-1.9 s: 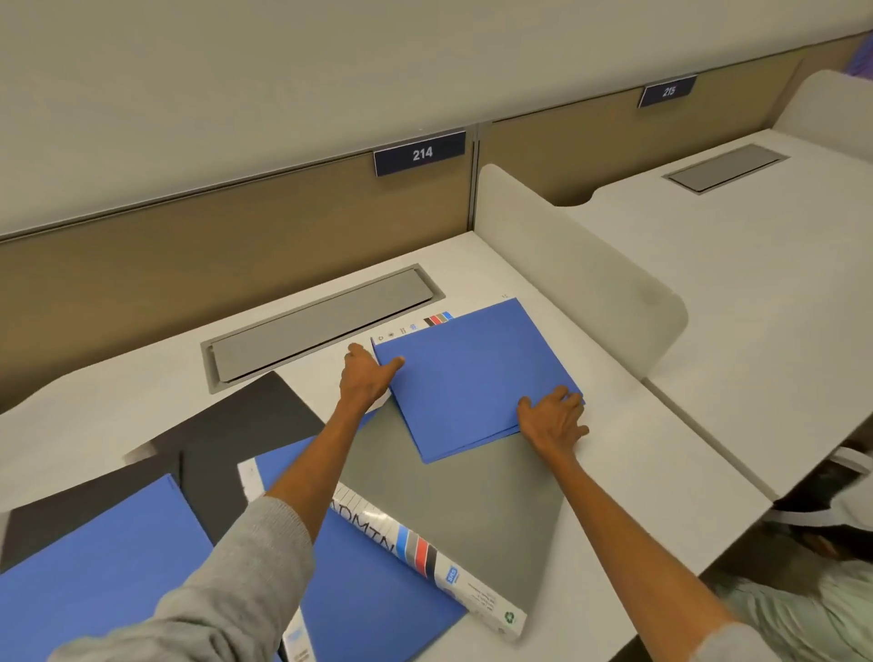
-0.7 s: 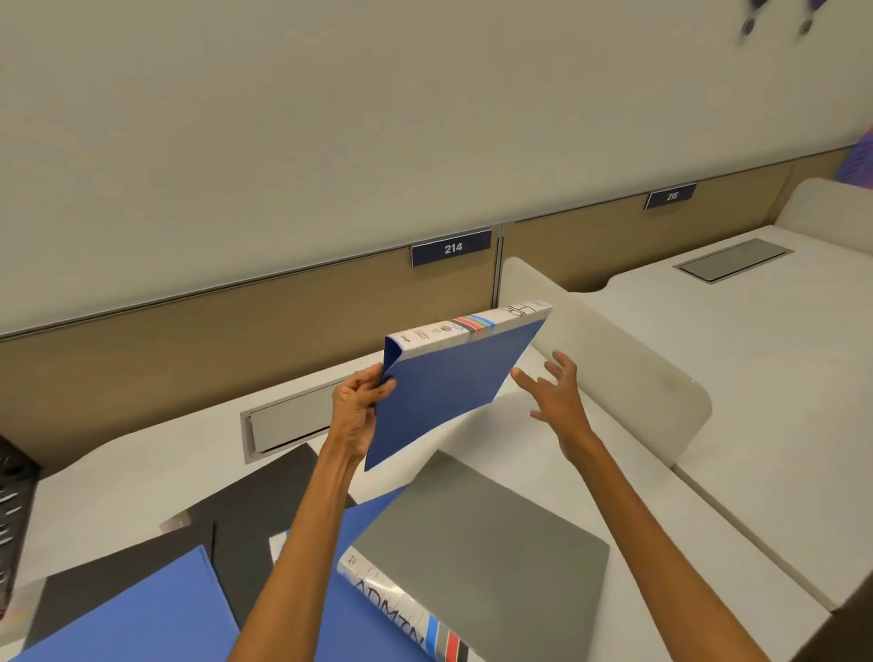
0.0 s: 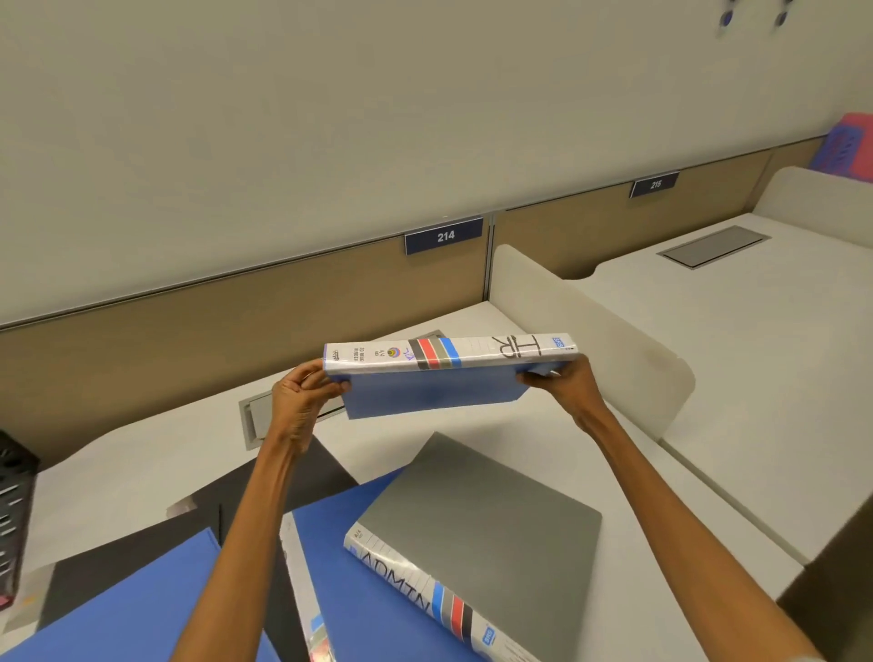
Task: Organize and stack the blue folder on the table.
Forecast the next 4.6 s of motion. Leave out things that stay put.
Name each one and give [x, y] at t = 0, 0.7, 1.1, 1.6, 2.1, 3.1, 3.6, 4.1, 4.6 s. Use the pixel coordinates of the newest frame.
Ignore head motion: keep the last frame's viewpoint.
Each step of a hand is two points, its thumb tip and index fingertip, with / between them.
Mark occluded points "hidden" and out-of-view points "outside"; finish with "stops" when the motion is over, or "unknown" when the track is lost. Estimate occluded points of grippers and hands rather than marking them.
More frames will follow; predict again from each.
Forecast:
blue HR folder: [447, 375] [477, 383] [495, 337] [492, 350] [527, 377] [534, 395] stops
left hand: [345, 388]/[336, 363] [398, 411]/[383, 364] [462, 417]/[442, 392] [473, 374]/[439, 382] [512, 384]/[503, 393] [526, 439]/[510, 441] [464, 452]/[461, 457] [342, 521]/[335, 508] [319, 585]/[290, 598]
right hand: [520, 366]/[529, 343] [541, 365]/[558, 342] [518, 305]/[545, 248] [544, 394]/[580, 387] [571, 408]/[575, 401] [557, 436]/[567, 424] [536, 455]/[546, 440] [441, 528]/[443, 524] [338, 637]/[348, 617]

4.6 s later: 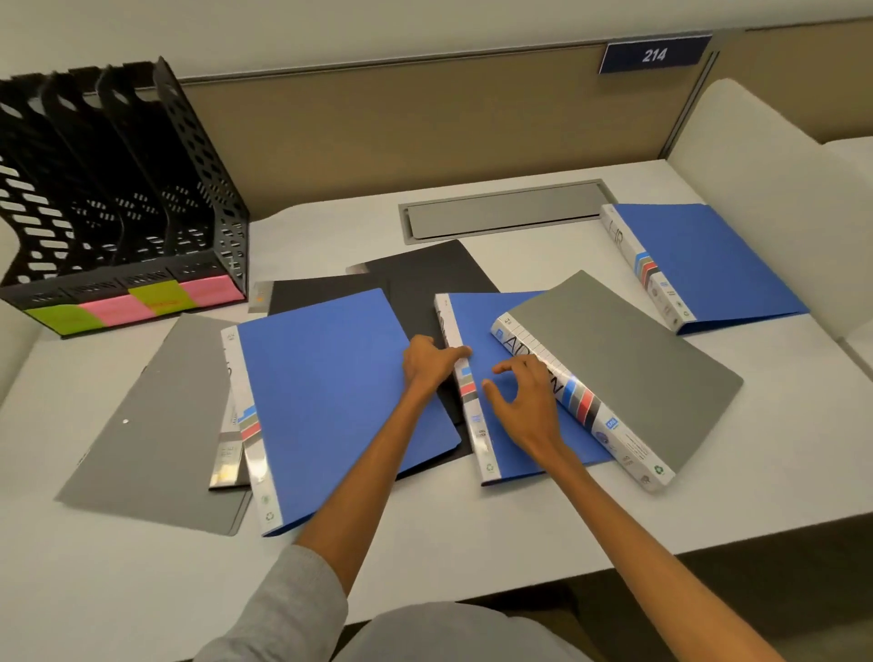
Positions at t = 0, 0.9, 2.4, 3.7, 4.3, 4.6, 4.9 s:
blue HR folder: [334, 400] [334, 400] [318, 259] [560, 183] [648, 174] [684, 208] [683, 260]
left hand: [470, 349]/[444, 353] [409, 376]/[404, 361] [321, 276]/[266, 277] [527, 200]/[513, 191] [602, 177]/[596, 178] [632, 214]/[634, 212] [662, 259]/[651, 253]
right hand: [487, 383]/[496, 373] [443, 412]/[461, 373] [385, 339]/[416, 329] [630, 227]/[645, 221] [728, 211]/[754, 195] [756, 243]/[794, 227] [750, 279]/[772, 264]

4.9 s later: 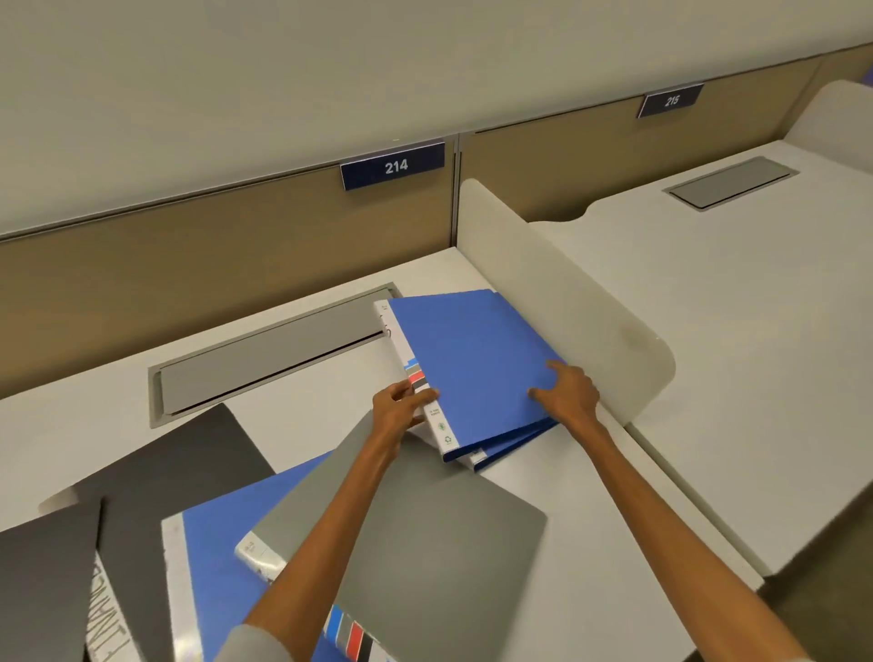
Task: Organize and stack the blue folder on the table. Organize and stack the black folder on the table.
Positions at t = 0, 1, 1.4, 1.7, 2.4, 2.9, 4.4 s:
blue HR folder: [475, 369] [490, 356] stops
black SPORTS folder: [48, 587] [48, 587] [48, 587] [48, 587] outside outside [86, 502]
left hand: [437, 393]/[426, 387] [380, 433]/[382, 427] [244, 555]/[256, 536] [107, 658]/[116, 624] outside outside outside
right hand: [529, 390]/[549, 364] [448, 416]/[447, 407] [334, 531]/[328, 525] [204, 618]/[199, 607] outside/[74, 657] outside [159, 636]/[180, 583]

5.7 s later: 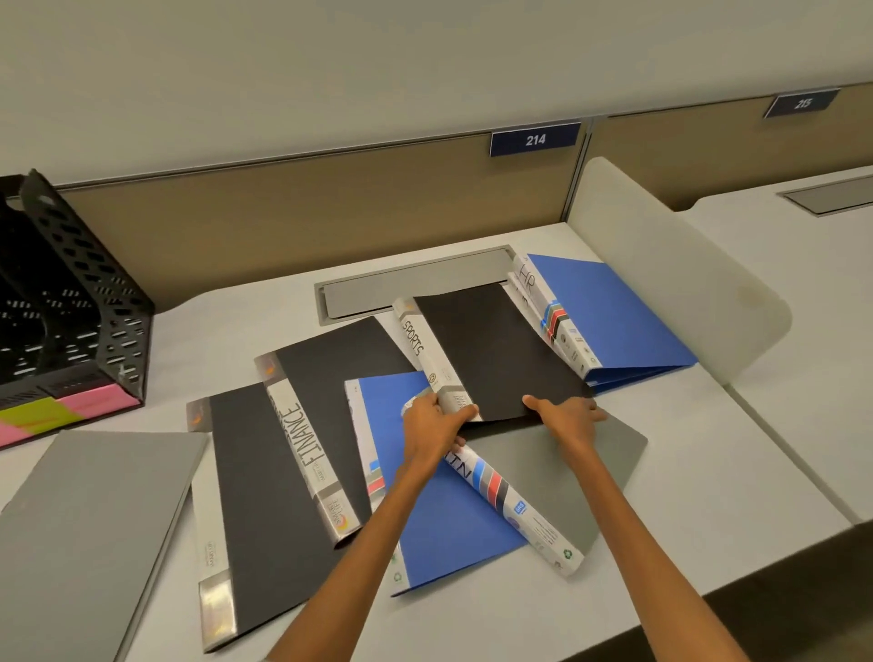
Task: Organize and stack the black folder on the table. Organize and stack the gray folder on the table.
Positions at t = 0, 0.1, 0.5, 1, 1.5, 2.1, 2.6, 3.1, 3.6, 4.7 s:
gray-green ADMIN folder: [539, 471] [539, 471] [539, 471] [531, 468] [517, 473] [463, 478] [301, 476] [233, 497] [277, 507] [263, 519]
light gray SPORTS folder: [85, 539] [85, 539] [85, 539] [85, 539] [85, 539] [85, 539] [85, 539] [85, 539] [85, 539] [120, 536]
left hand: [474, 407]/[452, 399] [478, 407]/[453, 399] [479, 406]/[439, 390] [420, 415]/[410, 401] [422, 422]/[406, 398] [388, 429]/[359, 396] [221, 391]/[166, 362] [128, 423]/[85, 394] [202, 488]/[168, 455] outside
right hand: [525, 399]/[584, 404] [523, 404]/[593, 392] [480, 396]/[489, 377] [490, 395]/[497, 377] [553, 452]/[579, 439] [524, 513]/[563, 517] [397, 493]/[437, 495] [300, 542]/[371, 495] [311, 560]/[344, 549] [145, 610]/[155, 575]

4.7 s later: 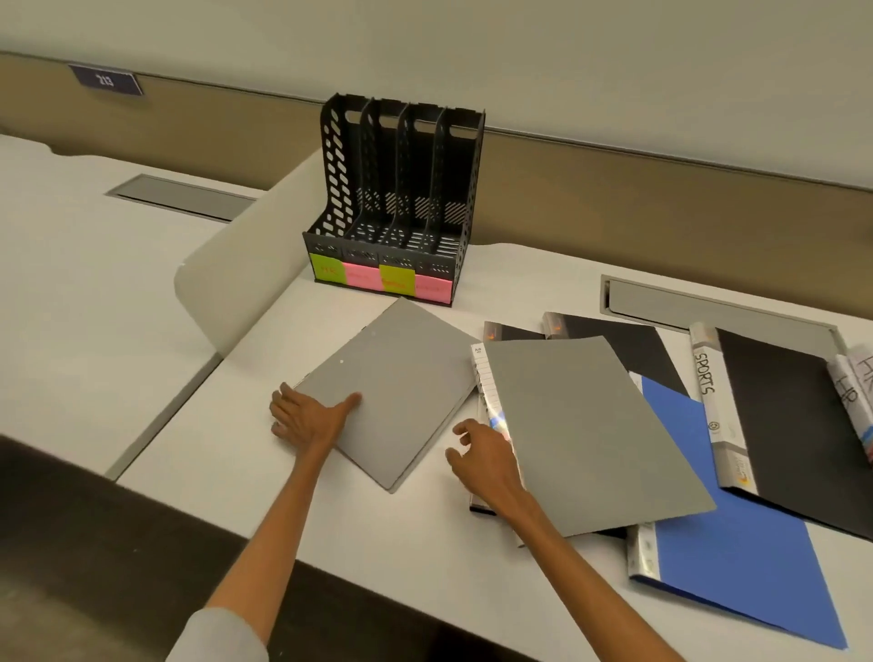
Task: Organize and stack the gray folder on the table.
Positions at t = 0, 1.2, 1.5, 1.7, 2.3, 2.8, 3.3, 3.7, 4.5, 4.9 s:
light gray SPORTS folder: [386, 389] [414, 352] [427, 342] [436, 336] [429, 280] [460, 298] [507, 321] [602, 324] [724, 365] [751, 426]
left hand: [359, 396]/[285, 390] [342, 395]/[321, 376] [377, 384]/[351, 368] [386, 375]/[366, 359] [292, 275]/[268, 262] [340, 257]/[321, 233] [530, 329]/[518, 326] [559, 353]/[563, 322] [675, 386]/[680, 351] [732, 441]/[708, 416]
right hand: [450, 449]/[456, 430] [401, 408]/[422, 391] [399, 365]/[408, 359] [404, 338]/[416, 324] [483, 309]/[581, 254] [500, 330]/[512, 316] [548, 360]/[547, 348] [579, 418]/[635, 373] [763, 429]/[842, 424] [800, 472]/[850, 475]

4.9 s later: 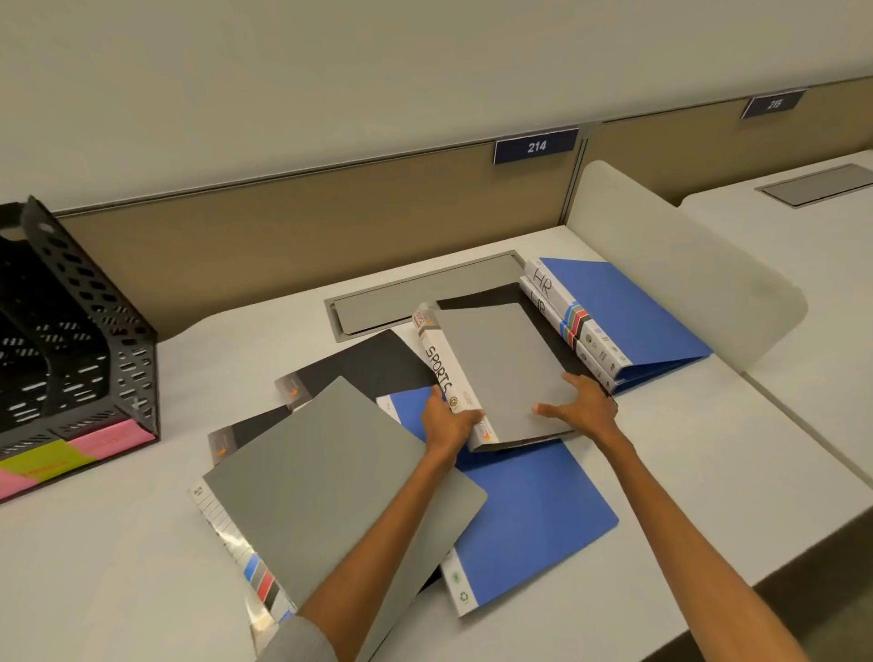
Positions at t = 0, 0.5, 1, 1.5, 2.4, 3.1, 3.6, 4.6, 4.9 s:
gray-green ADMIN folder: [341, 505] [341, 505] [341, 505] [344, 528] [232, 527] [58, 613] outside outside outside
light gray SPORTS folder: [498, 373] [522, 366] [515, 361] stops
left hand: [479, 414]/[455, 399] [507, 412]/[468, 386] [448, 398]/[443, 379] [307, 473]/[260, 455] [133, 551]/[139, 525] outside outside outside [102, 582]/[102, 563]
right hand: [534, 403]/[564, 377] [529, 392]/[536, 380] [482, 399]/[483, 389] [395, 453]/[408, 439] [332, 479]/[334, 480] [210, 538]/[207, 532] [65, 628]/[136, 578] [137, 587]/[169, 553] [259, 527]/[271, 513]

